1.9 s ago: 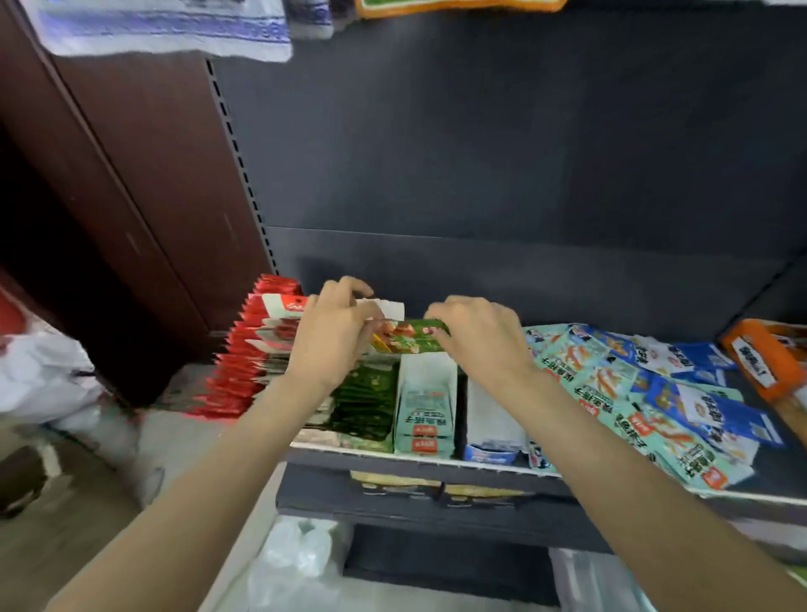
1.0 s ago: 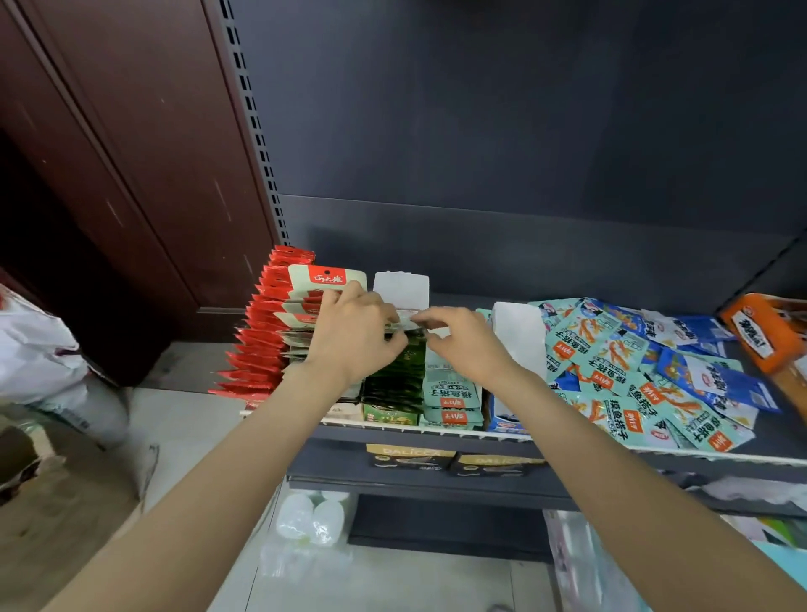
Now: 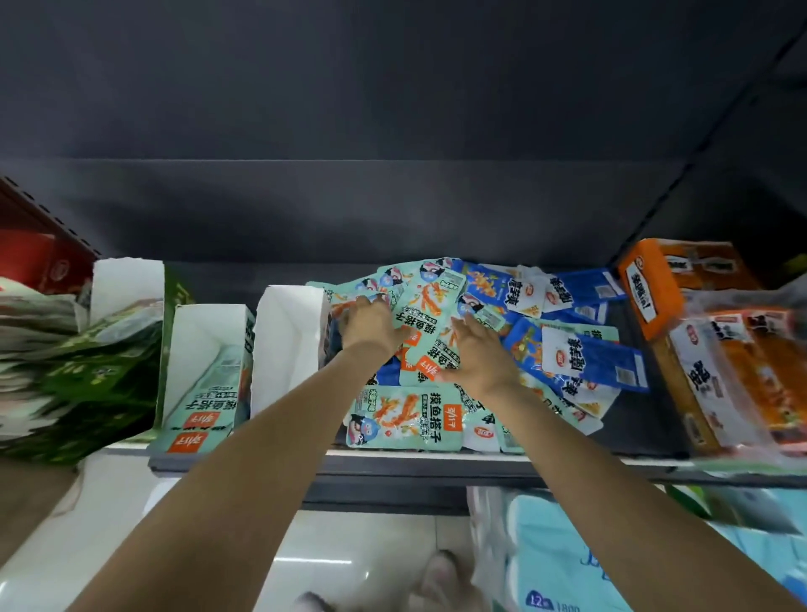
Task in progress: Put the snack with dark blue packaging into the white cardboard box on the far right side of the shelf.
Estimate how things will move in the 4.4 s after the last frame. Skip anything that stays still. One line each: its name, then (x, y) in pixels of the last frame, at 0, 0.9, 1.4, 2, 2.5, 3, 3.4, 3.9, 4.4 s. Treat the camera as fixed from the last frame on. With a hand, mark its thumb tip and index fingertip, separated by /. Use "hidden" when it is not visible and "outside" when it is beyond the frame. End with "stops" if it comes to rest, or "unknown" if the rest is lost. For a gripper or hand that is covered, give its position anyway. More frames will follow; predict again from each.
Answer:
teal snack packet: (424, 318) (181, 319) (201, 375) (210, 388) (210, 388) (210, 388) hidden hidden hidden
teal snack packet: hidden hidden hidden hidden (441, 345) (403, 307) (199, 326) (216, 393) (206, 388)
left hand: (415, 328)/(380, 316) (110, 310)/(110, 296) (115, 382)/(162, 369) (280, 365)/(299, 347) (431, 361)/(400, 343) (381, 297)/(373, 295) (112, 326)/(119, 316) (132, 406)/(166, 399) (261, 367)/(285, 354)
right hand: (435, 373)/(457, 312) (159, 337)/(181, 351) (179, 386)/(185, 363) (359, 362)/(354, 338) (458, 376)/(461, 329) (417, 310)/(422, 312) (193, 337)/(235, 366) (231, 402)/(217, 375) (354, 377)/(348, 353)

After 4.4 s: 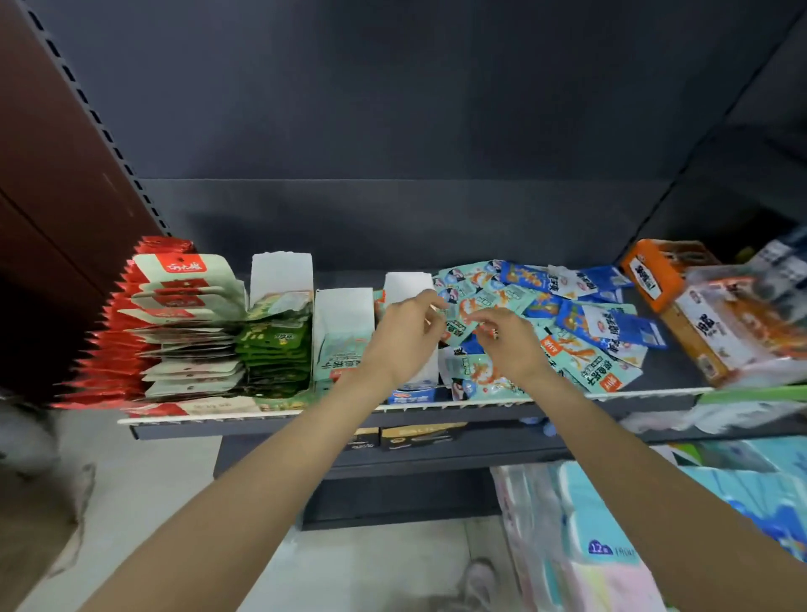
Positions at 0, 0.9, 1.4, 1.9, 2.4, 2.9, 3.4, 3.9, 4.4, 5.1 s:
teal snack packet: hidden (488, 310) (501, 299) (484, 258) (344, 309) (354, 363) (344, 352) (344, 352) (344, 352) hidden
teal snack packet: hidden hidden hidden hidden hidden hidden (482, 304) (458, 299) (472, 266) (346, 313)
left hand: (436, 312)/(446, 305) (484, 292)/(448, 274) (505, 291)/(486, 279) (520, 267)/(506, 258) (327, 286)/(329, 282) (346, 348)/(339, 340) (482, 313)/(477, 294) (481, 312)/(472, 298) (481, 250)/(417, 222) (309, 303)/(312, 297)
right hand: (479, 330)/(466, 316) (505, 332)/(497, 275) (518, 337)/(514, 284) (499, 249)/(485, 255) (355, 312)/(347, 302) (381, 334)/(359, 325) (500, 312)/(499, 293) (492, 295)/(492, 275) (508, 278)/(510, 275) (352, 325)/(355, 321)

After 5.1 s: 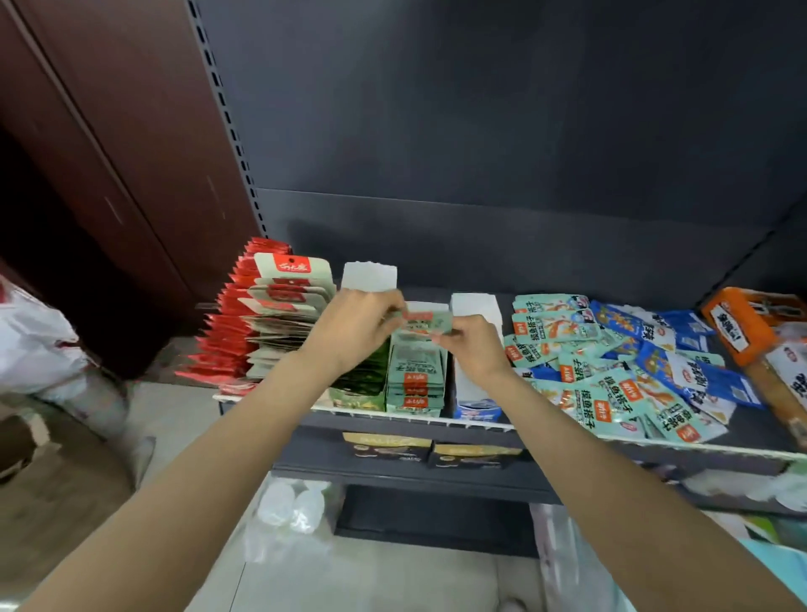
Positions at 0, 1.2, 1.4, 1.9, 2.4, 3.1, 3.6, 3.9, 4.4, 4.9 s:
teal snack packet: (425, 324) (411, 356) (411, 356) (411, 356) hidden hidden hidden hidden hidden hidden
teal snack packet: hidden (540, 331) (540, 330) (543, 298) (430, 318) (424, 363) (413, 360) (413, 360) (413, 360) hidden
teal snack packet: hidden hidden hidden hidden hidden hidden (551, 337) (539, 344) (548, 293) (425, 314)
left hand: (403, 310)/(405, 306) (547, 335)/(532, 342) (534, 331)/(536, 334) (538, 268)/(544, 268) (409, 299)/(417, 297) (434, 349)/(431, 334) (561, 341)/(549, 347) (527, 337)/(504, 342) (539, 274)/(541, 280) (415, 292)/(424, 287)
right hand: (432, 336)/(433, 333) (567, 342)/(566, 313) (579, 346)/(571, 322) (562, 298)/(559, 295) (442, 320)/(473, 345) (472, 339)/(452, 326) (575, 353)/(571, 319) (572, 364)/(570, 331) (567, 301)/(567, 283) (439, 317)/(449, 332)

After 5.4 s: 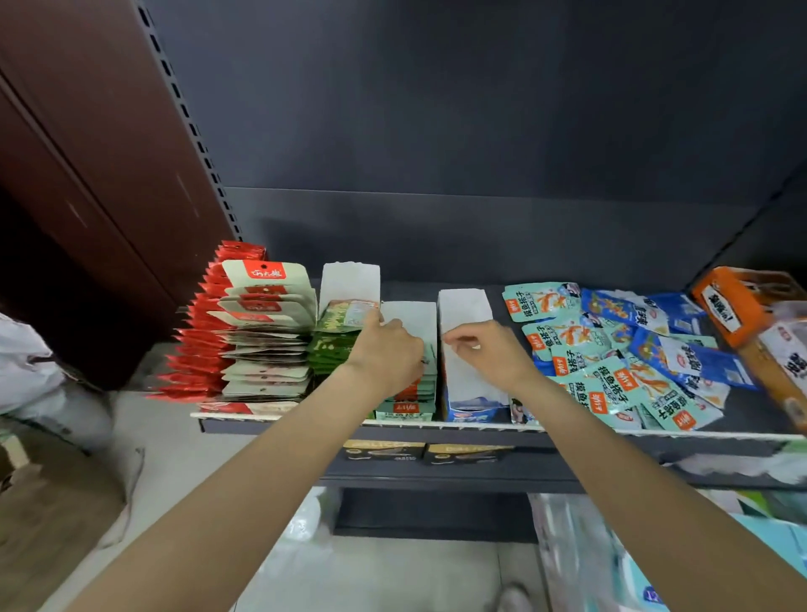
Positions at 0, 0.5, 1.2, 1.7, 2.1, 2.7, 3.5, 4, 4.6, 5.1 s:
teal snack packet: (421, 363) (403, 361) (403, 361) hidden hidden hidden hidden hidden hidden hidden
teal snack packet: hidden (559, 336) (562, 308) (468, 290) (415, 347) (405, 357) (405, 357) (405, 357) hidden hidden
teal snack packet: (580, 395) (580, 395) (580, 395) (580, 395) (580, 395) (580, 395) (576, 360) (461, 301) (403, 355) (406, 354)
teal snack packet: hidden hidden hidden hidden hidden hidden hidden (605, 384) (605, 384) (569, 393)
left hand: (416, 348)/(402, 354) (555, 332)/(547, 342) (550, 291)/(553, 288) (470, 268)/(469, 263) (382, 335)/(399, 331) (508, 343)/(511, 334) (549, 353)/(549, 348) (414, 298)/(405, 290) (382, 328)/(390, 306) (565, 369)/(564, 358)
right hand: (455, 342)/(440, 337) (566, 350)/(570, 319) (578, 330)/(595, 279) (482, 304)/(497, 317) (432, 345)/(430, 351) (550, 358)/(533, 346) (582, 361)/(590, 332) (482, 287)/(500, 303) (407, 354)/(405, 339) (585, 388)/(600, 354)

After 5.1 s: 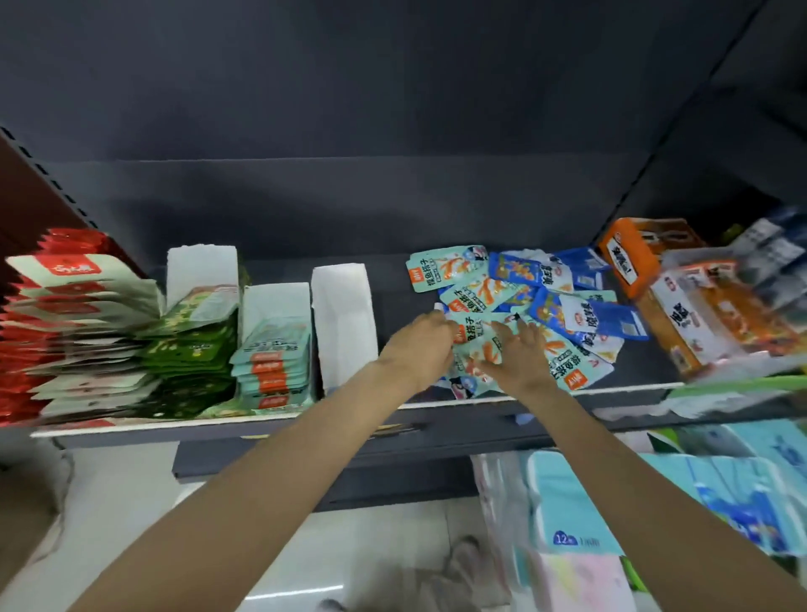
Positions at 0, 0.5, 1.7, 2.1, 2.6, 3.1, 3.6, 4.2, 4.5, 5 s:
teal snack packet: (479, 360) (471, 360) (274, 336) (279, 345) (275, 346) (275, 346) hidden hidden hidden hidden
teal snack packet: hidden hidden (440, 348) (440, 348) (473, 330) (490, 303) (312, 263) (287, 344) (277, 373) (269, 345)
left hand: (443, 344)/(448, 330) (453, 348)/(445, 337) (202, 318)/(213, 325) (221, 309)/(233, 308) (450, 319)/(437, 327) (466, 283)/(464, 289) (294, 226)/(294, 234) (253, 345)/(259, 345) (308, 324)/(301, 314) (454, 307)/(451, 315)
right hand: (477, 358)/(495, 320) (509, 330)/(509, 328) (277, 322)/(268, 327) (244, 359)/(257, 342) (479, 330)/(486, 300) (497, 310)/(495, 271) (322, 271)/(336, 267) (312, 340)/(284, 334) (341, 305)/(325, 298) (500, 318)/(499, 276)

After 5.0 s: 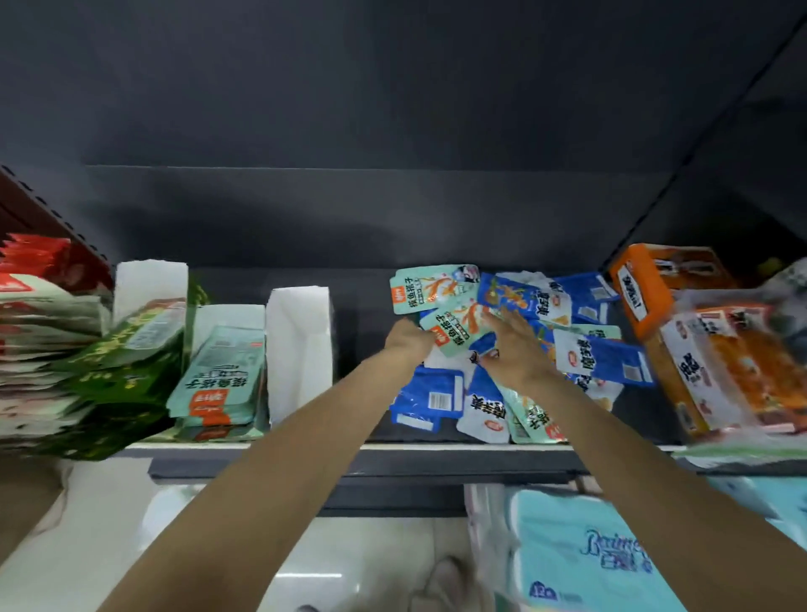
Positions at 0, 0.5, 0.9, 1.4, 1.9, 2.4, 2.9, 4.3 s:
teal snack packet: (456, 323) (455, 319) (369, 295) (207, 348) (226, 396) (216, 374) (216, 374) hidden
teal snack packet: (431, 290) (431, 290) (431, 290) (431, 290) (431, 290) (435, 288) (423, 301) (238, 331)
left hand: (430, 338)/(428, 344) (432, 314)/(420, 313) (341, 255)/(342, 258) (136, 346)/(154, 342) (211, 375)/(232, 357) (417, 322)/(422, 323) (408, 293)/(395, 299) (143, 345)/(172, 327)
right hand: (481, 352)/(485, 305) (485, 339)/(488, 295) (375, 295)/(379, 286) (208, 353)/(225, 368) (254, 348)/(240, 339) (456, 326)/(462, 297) (441, 305)/(448, 279) (204, 349)/(220, 355)

